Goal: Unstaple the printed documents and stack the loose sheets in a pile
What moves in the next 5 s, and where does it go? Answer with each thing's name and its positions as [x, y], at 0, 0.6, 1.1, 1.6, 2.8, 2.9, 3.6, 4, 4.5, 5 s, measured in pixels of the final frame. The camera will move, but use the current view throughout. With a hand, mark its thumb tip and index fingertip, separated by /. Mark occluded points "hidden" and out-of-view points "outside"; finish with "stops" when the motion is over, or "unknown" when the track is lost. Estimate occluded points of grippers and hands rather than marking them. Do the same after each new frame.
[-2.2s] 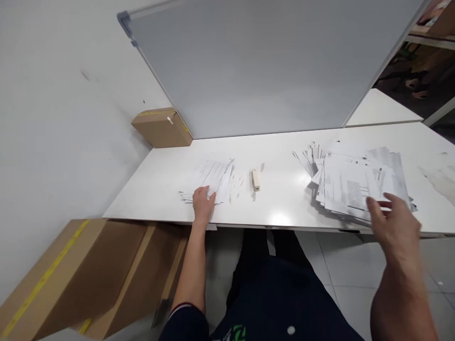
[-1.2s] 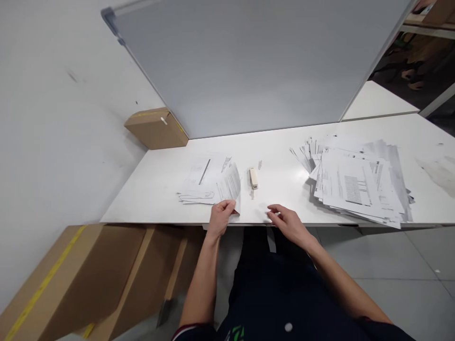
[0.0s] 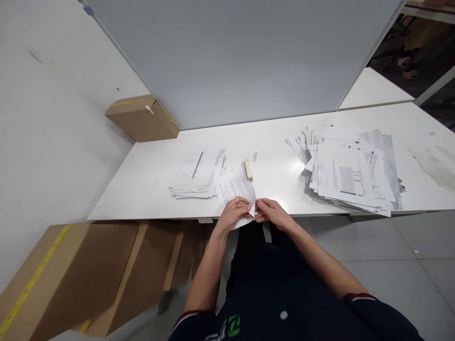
printed document with dense text: [234, 189] [236, 195] [244, 207] [249, 217] [255, 213] [256, 211] [254, 207] [255, 208] [242, 217] [260, 217]
left hand: [252, 208]/[249, 204] [252, 207]/[249, 205] [223, 217]/[222, 227] [228, 220]/[233, 217] [251, 208]/[252, 208] [254, 207]/[255, 204] [256, 210]/[256, 207] [258, 208]/[257, 206] [204, 214]/[207, 206] [244, 218]/[238, 226]
right hand: [257, 202]/[255, 207] [255, 204]/[256, 210] [264, 211]/[267, 219] [270, 222]/[270, 228] [252, 224]/[253, 195] [253, 223]/[255, 194] [256, 222]/[256, 196] [258, 219]/[257, 196] [278, 204]/[269, 201] [282, 204]/[275, 202]

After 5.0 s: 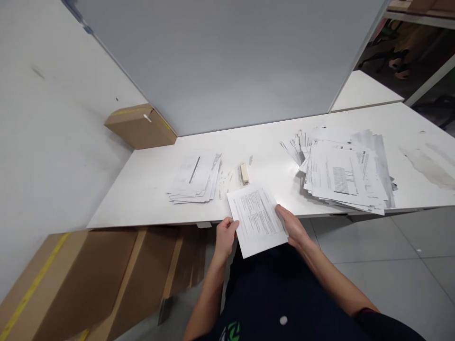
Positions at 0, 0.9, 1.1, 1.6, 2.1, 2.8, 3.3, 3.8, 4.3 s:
printed document with dense text: [257, 220] [243, 194] [245, 189] [245, 200] [243, 192] [246, 200] [250, 204] [274, 212] [272, 201]
left hand: [240, 221]/[235, 229] [229, 201]/[227, 193] [231, 200]/[230, 194] [227, 201]/[229, 196] [226, 199]/[227, 201] [240, 206]/[240, 198] [238, 205]/[239, 201] [237, 192]/[238, 189] [240, 189]/[243, 177]
right hand: [278, 206]/[271, 204] [266, 195]/[260, 189] [265, 195]/[260, 189] [263, 196]/[258, 189] [265, 192]/[260, 188] [274, 196]/[262, 195] [274, 201]/[267, 204] [282, 203]/[281, 206] [279, 197]/[279, 200]

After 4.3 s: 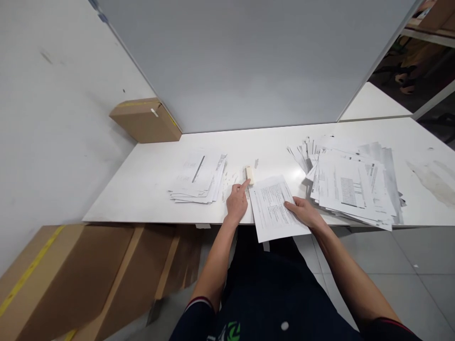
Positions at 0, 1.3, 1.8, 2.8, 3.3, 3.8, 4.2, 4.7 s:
printed document with dense text: [277, 207] [346, 187] stops
printed document with table and oval stamp: [195, 173] [197, 172] [196, 172] [251, 192] [249, 190] [252, 190] [253, 190] [250, 199]
left hand: [244, 192]/[249, 181] [198, 193]/[199, 180] [198, 186]/[201, 184] [261, 224]/[256, 209] [263, 221]/[257, 205] [266, 225]/[258, 204] [268, 226]/[259, 205] [251, 212]/[253, 207]
right hand: [285, 204]/[284, 207] [320, 195]/[320, 187] [268, 209]/[265, 210] [264, 215]/[256, 215] [259, 213]/[257, 212] [261, 213]/[259, 212] [260, 214]/[262, 214] [265, 209]/[263, 214]

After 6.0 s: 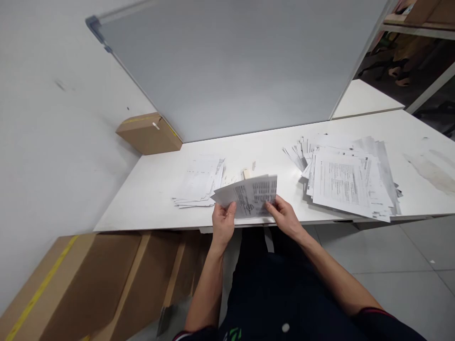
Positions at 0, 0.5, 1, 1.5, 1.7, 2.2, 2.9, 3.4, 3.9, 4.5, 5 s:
printed document with table and oval stamp: [247, 196] [250, 197] [244, 195] [252, 206] [252, 205] [272, 214] [276, 206] [276, 206] [339, 178] stops
printed form with sparse text: [198, 180] [198, 180] [198, 180] [198, 180] [198, 180] [198, 180] [198, 180] [198, 180] [198, 180] [196, 181] [234, 195]
left hand: [234, 204]/[230, 197] [235, 199]/[236, 195] [228, 196]/[227, 191] [247, 212]/[249, 205] [245, 209]/[249, 205] [237, 201]/[239, 204] [242, 194]/[245, 182] [241, 197]/[248, 183] [225, 199]/[224, 192] [196, 200]/[197, 197] [249, 221]/[254, 218]
right hand: [267, 204]/[263, 202] [266, 194]/[263, 191] [267, 192]/[262, 190] [280, 202]/[269, 203] [280, 201]/[269, 202] [278, 203]/[280, 208] [281, 202]/[281, 206] [282, 202]/[282, 204] [354, 175]/[355, 177] [266, 210]/[263, 208] [264, 203]/[257, 206]

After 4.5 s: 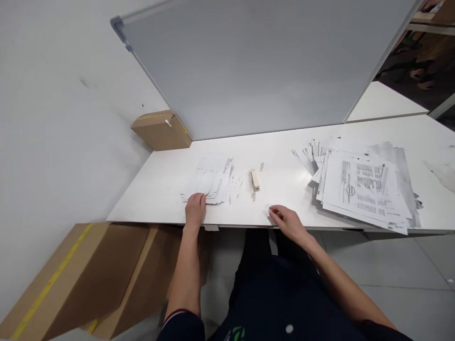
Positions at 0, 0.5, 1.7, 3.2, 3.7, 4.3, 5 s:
printed form with sparse text: [204, 178] [242, 195] [252, 196] [258, 203] [255, 202] [253, 196] [260, 199]
left hand: [204, 196]/[204, 194] [255, 221]/[261, 219] [257, 204]/[257, 208] [243, 204]/[238, 199] [242, 203]/[240, 197] [239, 202]/[237, 197] [240, 208]/[240, 205]
right hand: [273, 212]/[270, 209] [272, 204]/[264, 207] [258, 219]/[258, 205] [271, 207]/[267, 204] [274, 199]/[269, 195] [273, 199]/[268, 191] [276, 204]/[270, 200]

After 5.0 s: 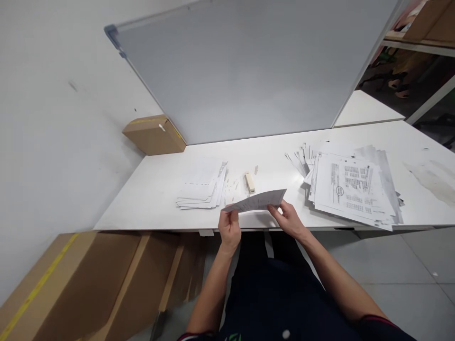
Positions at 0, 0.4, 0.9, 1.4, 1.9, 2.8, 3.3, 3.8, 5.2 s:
printed form with sparse text: [255, 201] [277, 217] [279, 210] [285, 212] [303, 204] [344, 186] stops
white paper sheet: [199, 181] [199, 181] [199, 181] [199, 181] [199, 181] [199, 179] [232, 204] [250, 212] [258, 219]
white paper sheet: hidden hidden hidden hidden hidden hidden [198, 183] [198, 183] [221, 188]
left hand: [235, 210]/[235, 208] [242, 206]/[242, 202] [246, 197]/[251, 186] [245, 197]/[249, 185] [209, 198]/[207, 192] [198, 195]/[200, 198] [219, 211]/[220, 216] [228, 226]/[229, 230] [225, 214]/[223, 215]
right hand: [271, 206]/[265, 201] [286, 215]/[284, 216] [286, 209]/[284, 210] [294, 209]/[295, 211] unknown

